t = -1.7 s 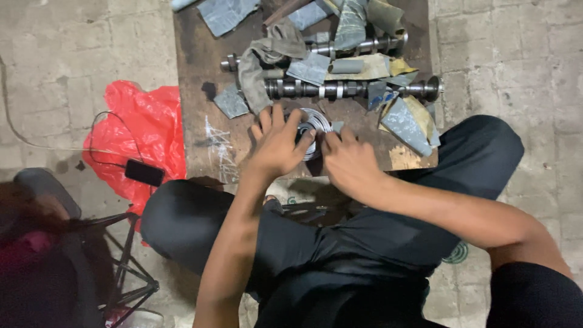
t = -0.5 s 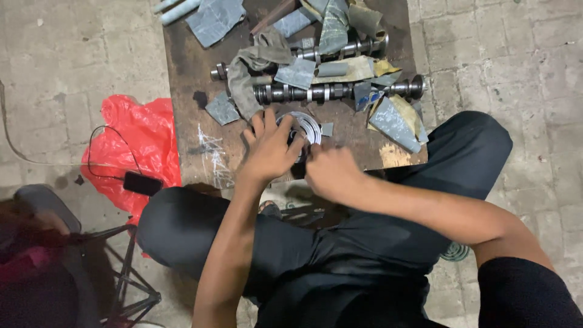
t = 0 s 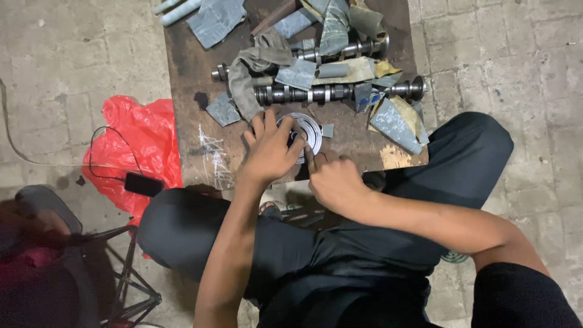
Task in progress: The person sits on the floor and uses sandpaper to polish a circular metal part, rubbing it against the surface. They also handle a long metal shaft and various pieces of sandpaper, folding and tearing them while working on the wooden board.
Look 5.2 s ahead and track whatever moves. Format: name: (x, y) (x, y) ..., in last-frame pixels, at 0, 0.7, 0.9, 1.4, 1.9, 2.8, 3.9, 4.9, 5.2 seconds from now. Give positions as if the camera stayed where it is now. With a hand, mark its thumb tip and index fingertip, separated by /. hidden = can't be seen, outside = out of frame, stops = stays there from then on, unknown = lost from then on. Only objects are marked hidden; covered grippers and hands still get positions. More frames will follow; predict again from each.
right hand: (313, 177)/(319, 168) (325, 171)/(330, 175) (324, 178)/(325, 181) (323, 171)/(324, 148) (334, 160)/(325, 133) (316, 189)/(323, 178) (325, 168)/(331, 173) (315, 146)/(308, 132) (315, 147)/(321, 139)

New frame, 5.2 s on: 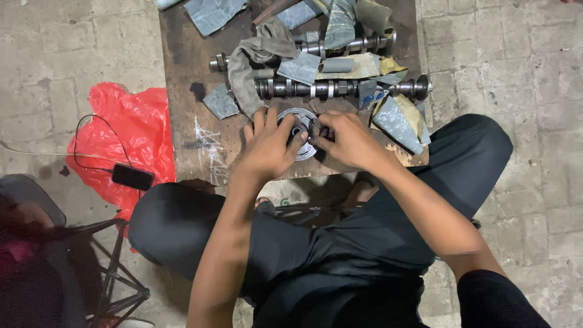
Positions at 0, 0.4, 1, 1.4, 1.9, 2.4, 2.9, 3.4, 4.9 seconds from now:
right hand: (317, 145)/(322, 137) (322, 146)/(322, 143) (322, 152)/(322, 144) (319, 147)/(317, 141) (320, 145)/(323, 139) (313, 143)/(317, 141) (309, 144)/(316, 140) (313, 140)/(318, 139) (320, 131)/(323, 129)

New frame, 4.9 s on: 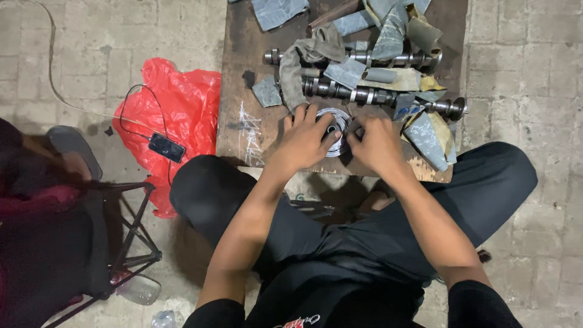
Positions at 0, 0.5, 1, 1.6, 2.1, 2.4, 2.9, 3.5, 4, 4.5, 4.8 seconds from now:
small folded sandpaper scrap: (348, 132) (344, 139) (348, 136) (348, 135) (347, 136) (348, 134) (349, 129) (352, 144) stops
left hand: (335, 135)/(328, 127) (335, 136)/(329, 127) (335, 135)/(328, 129) (334, 136)/(328, 129) (332, 136)/(326, 128) (333, 139)/(327, 126) (343, 135)/(344, 132) (347, 141)/(349, 148) (353, 146)/(351, 141) (350, 140)/(350, 140) (347, 139)/(348, 142)
right hand: (350, 133)/(353, 132) (345, 144)/(350, 141) (348, 138)/(353, 142) (346, 139)/(354, 140) (346, 141)/(350, 142) (351, 138)/(351, 136) (352, 131)/(358, 130) (352, 149)/(356, 146) (351, 146)/(357, 144) (351, 147)/(353, 143) (349, 146)/(352, 145)

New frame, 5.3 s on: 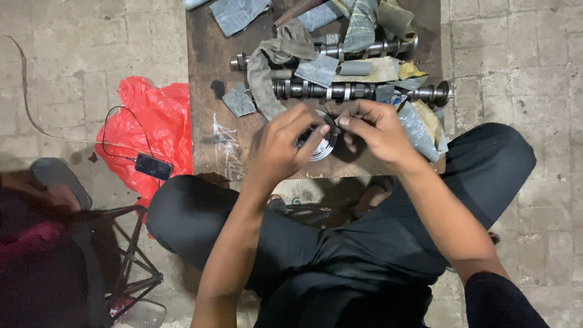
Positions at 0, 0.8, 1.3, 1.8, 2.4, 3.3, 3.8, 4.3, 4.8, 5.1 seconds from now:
round silver metal part: (312, 136) (318, 130) (316, 127) (316, 127) (320, 127) (322, 128) (323, 129) (324, 130) (324, 132) (322, 136)
small folded sandpaper scrap: (339, 120) (345, 140) (344, 128) (344, 134) (347, 134) (349, 138) (350, 129) (350, 140) (351, 131) (348, 148)
left hand: (324, 128)/(321, 130) (330, 157)/(331, 122) (328, 157)/(328, 125) (331, 156)/(332, 117) (341, 154)/(335, 118) (346, 157)/(338, 122) (344, 157)/(330, 106) (341, 158)/(330, 109) (342, 161)/(333, 112) (336, 167)/(337, 118)
right hand: (345, 119)/(345, 122) (346, 143)/(345, 148) (347, 130)/(353, 135) (350, 140)/(353, 140) (351, 139)/(351, 143) (355, 144)/(351, 144) (351, 133)/(354, 136) (347, 145)/(361, 151) (357, 134)/(362, 142) (356, 149)/(359, 157)

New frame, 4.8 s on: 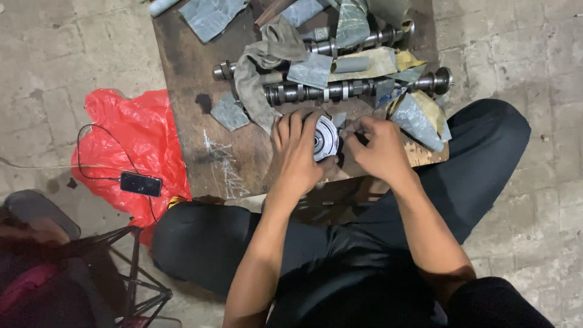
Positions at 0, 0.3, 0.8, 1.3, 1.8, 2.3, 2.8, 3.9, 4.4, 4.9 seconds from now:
small folded sandpaper scrap: (343, 132) (340, 148) (399, 141) (403, 146) (406, 147) (406, 147) (405, 147) (429, 142) (442, 139) (443, 142)
left hand: (336, 162)/(321, 112) (331, 171)/(327, 119) (363, 161)/(358, 132) (361, 161)/(368, 153) (362, 163)/(363, 157) (360, 161)/(358, 157) (361, 164)/(363, 161) (382, 190)/(386, 171) (385, 200)/(393, 183) (388, 209)/(401, 191)
right hand: (350, 134)/(355, 142) (349, 149)/(352, 156) (407, 139)/(398, 142) (412, 144)/(402, 148) (414, 147)/(406, 152) (414, 147)/(403, 151) (412, 148)/(402, 151) (435, 143)/(425, 145) (444, 135)/(438, 142) (448, 135)/(442, 144)

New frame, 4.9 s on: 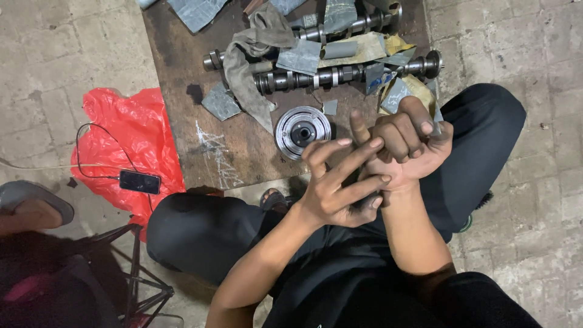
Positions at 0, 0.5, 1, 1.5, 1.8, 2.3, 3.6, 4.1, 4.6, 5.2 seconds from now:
small folded sandpaper scrap: (435, 129) (434, 133) (438, 136) (435, 133) (375, 144) (334, 128) (335, 130) stops
left hand: (380, 198)/(393, 181) (376, 201)/(388, 187) (378, 204)/(392, 194) (378, 204)/(389, 187) (350, 163)/(359, 156) (322, 165)/(306, 111) (321, 160)/(306, 109) (322, 161)/(307, 111) (326, 161)/(306, 106) (323, 158)/(306, 104)
right hand: (440, 122)/(435, 131) (440, 128)/(434, 135) (443, 126)/(440, 136) (443, 126)/(438, 132) (385, 109)/(385, 118) (333, 131)/(334, 130) (339, 135)/(340, 134) (338, 136)/(340, 134) (340, 135)/(345, 140) (343, 138)/(343, 138)

